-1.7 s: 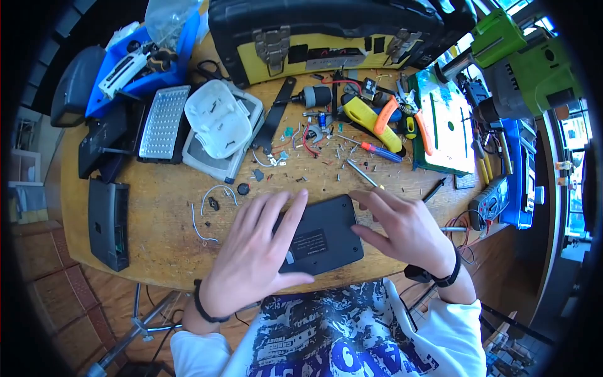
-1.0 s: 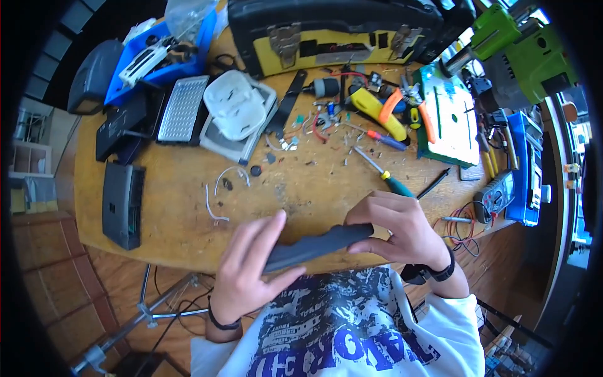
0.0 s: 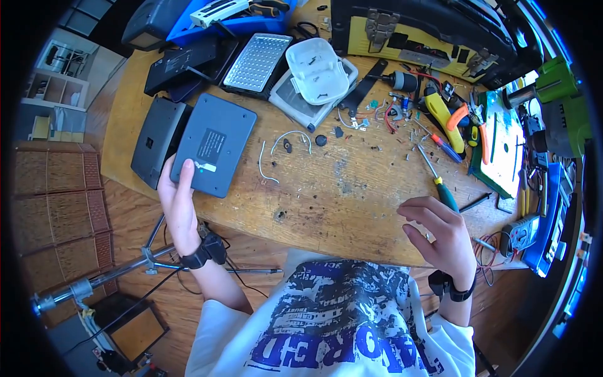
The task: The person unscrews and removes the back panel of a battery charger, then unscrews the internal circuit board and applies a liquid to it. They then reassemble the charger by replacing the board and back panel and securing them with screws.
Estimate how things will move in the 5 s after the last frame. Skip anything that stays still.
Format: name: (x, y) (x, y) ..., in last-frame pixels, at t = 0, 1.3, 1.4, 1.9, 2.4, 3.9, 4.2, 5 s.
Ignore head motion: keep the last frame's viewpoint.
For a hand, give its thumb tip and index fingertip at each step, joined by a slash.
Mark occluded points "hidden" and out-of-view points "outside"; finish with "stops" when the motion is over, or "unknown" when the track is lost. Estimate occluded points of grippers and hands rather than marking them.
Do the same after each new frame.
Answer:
dark gray multi-slot battery charger: (214, 144) (373, 207) stops
white plastic device with black slots: (221, 9) (221, 9) (221, 9) (226, 11) (200, 2) (200, 10) stops
left hand: (186, 160)/(187, 150) (364, 192)/(363, 159) (349, 158)/(344, 124) (235, 15)/outside outside/(193, 0) (207, 12)/(184, 5) (212, 7)/outside (246, 11)/(236, 3)
right hand: (406, 229)/(406, 215) (411, 215)/(417, 181) stops

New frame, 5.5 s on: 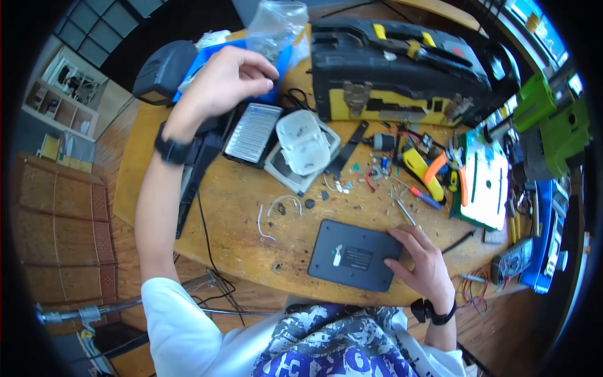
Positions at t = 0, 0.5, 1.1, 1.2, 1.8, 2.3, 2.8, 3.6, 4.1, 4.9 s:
green and yellow screwdriver: (408, 216) (418, 231) (436, 239) (434, 241) (433, 243) (432, 244) (447, 268) (429, 259) (423, 256) (419, 251)
small black screw: hidden (367, 247) (402, 247) (403, 246) (404, 242) (403, 246) (402, 250) (401, 249) (398, 246) (395, 250)
left hand: (265, 87)/(272, 78) (364, 254)/(371, 246) (394, 247)/(400, 242) (395, 246)/(400, 241) (398, 242)/(404, 236) (399, 244)/(405, 238) (397, 254)/(401, 246) (399, 255)/(402, 248) (395, 251)/(399, 243) (385, 266)/(405, 225)
right hand: (391, 262)/(396, 234) (425, 258)/(432, 236) (443, 252)/(450, 243) (442, 254)/(450, 244) (442, 255)/(450, 245) (440, 257)/(448, 246) (452, 277)/(464, 264) (437, 287)/(438, 264) (426, 285)/(430, 260) (420, 277)/(434, 253)

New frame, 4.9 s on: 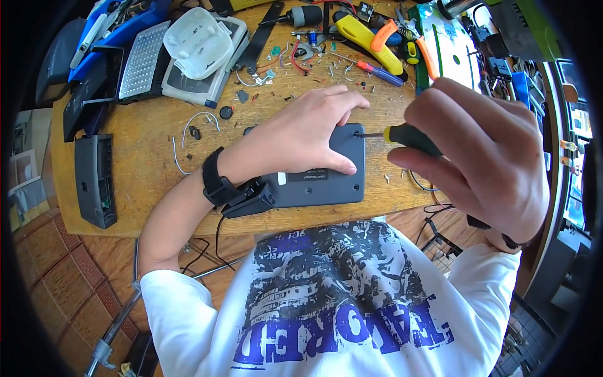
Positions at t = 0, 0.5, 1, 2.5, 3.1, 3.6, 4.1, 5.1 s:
dark gray multi-slot battery charger: (309, 172) (309, 172) (309, 172) (309, 172) (309, 172) (309, 172) (308, 166) (120, 163)
green and yellow screwdriver: (394, 135) (390, 145) (391, 145) (356, 161) (330, 177) (350, 204) (458, 122) (374, 130)
left hand: (349, 167)/(362, 106) (347, 169)/(360, 110) (347, 168)/(361, 111) (349, 167)/(356, 113) (349, 167)/(353, 114) (349, 167)/(353, 117) (337, 176)/(332, 124) (122, 170)/(103, 126)
right hand: (408, 172)/(426, 128) (418, 150)/(436, 120) (419, 141)/(440, 110) (409, 152)/(431, 122) (402, 144)/(425, 119) (394, 141)/(430, 123) (469, 112)/(472, 99) (393, 143)/(390, 121)

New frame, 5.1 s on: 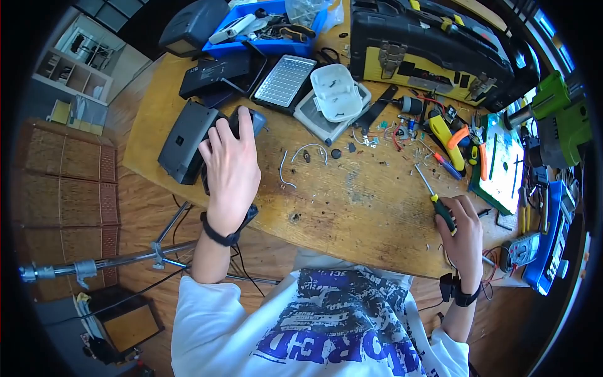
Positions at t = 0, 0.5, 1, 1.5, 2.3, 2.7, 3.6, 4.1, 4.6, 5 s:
green and yellow screwdriver: (435, 199) (432, 199) (433, 200) (436, 196) (436, 196) (436, 196) (436, 196) (440, 193) (443, 190) (467, 168)
flat black battery charger with white lettering: (216, 74) (216, 74) (216, 74) (216, 74) (220, 69) (182, 65) (390, 204) (385, 202) (396, 198) (396, 198)
left hand: (240, 150)/(247, 109) (258, 150)/(247, 113) (235, 143)/(209, 115) (201, 135)/(184, 108) (206, 93)/(208, 59) (174, 94)/(166, 55) (374, 226)/(403, 163) (369, 225)/(394, 163) (365, 230)/(391, 165) (369, 229)/(394, 170)
right hand: (441, 219)/(444, 202) (441, 222)/(443, 203) (445, 222)/(447, 203) (445, 217)/(446, 196) (416, 196)/(420, 189) (420, 195)/(423, 187) (424, 211)/(428, 196) (397, 189)/(405, 183) (444, 205)/(452, 196) (471, 190)/(476, 180)

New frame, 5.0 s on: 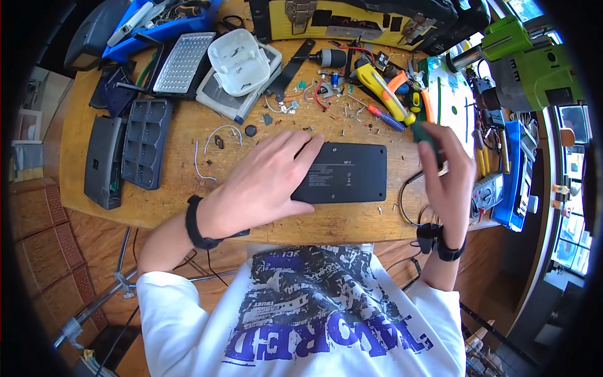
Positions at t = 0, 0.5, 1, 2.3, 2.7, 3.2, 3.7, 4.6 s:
green and yellow screwdriver: (412, 121) (373, 114) (369, 118) (364, 131) (367, 133) (344, 140) (359, 130) (384, 112)
left hand: (306, 208)/(320, 136) (317, 195)/(326, 126) (312, 191)/(325, 125) (315, 191)/(322, 128) (316, 191)/(321, 130) (318, 191)/(322, 130) (397, 156)/(433, 129) (379, 121)/(402, 88)
right hand: (420, 144)/(424, 132) (392, 102)/(396, 98) (415, 117)/(410, 110) (400, 107)/(407, 111) (402, 108)/(407, 111) (367, 138)/(362, 101) (368, 139)/(365, 108) (352, 133)/(357, 112)

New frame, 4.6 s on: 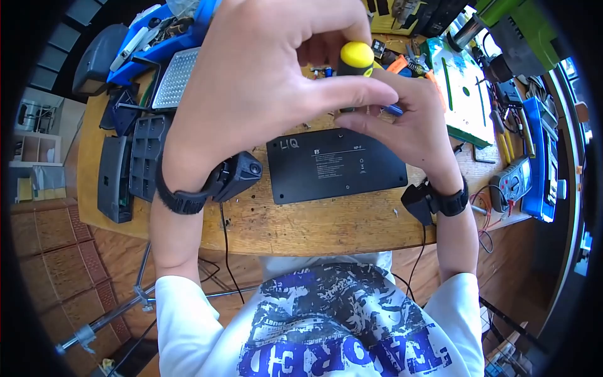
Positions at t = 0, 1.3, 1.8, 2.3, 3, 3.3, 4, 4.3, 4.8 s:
green and yellow screwdriver: (352, 75) (360, 95) (360, 91) (358, 83) (361, 82) (360, 75) (366, 72) (364, 73) (358, 76)
left hand: (361, 97)/(378, 50) (376, 104)/(410, 65) (363, 110)/(402, 68) (352, 80)/(394, 47) (393, 90)/(412, 40) (381, 84)/(392, 43) (415, 101)/(435, 44) (380, 84)/(403, 44) (388, 96)/(411, 51)
right hand: (341, 121)/(345, 98) (347, 125)/(352, 96) (345, 130)/(348, 98) (340, 123)/(346, 97) (342, 125)/(343, 80) (346, 120)/(348, 81) (344, 124)/(347, 83) stops

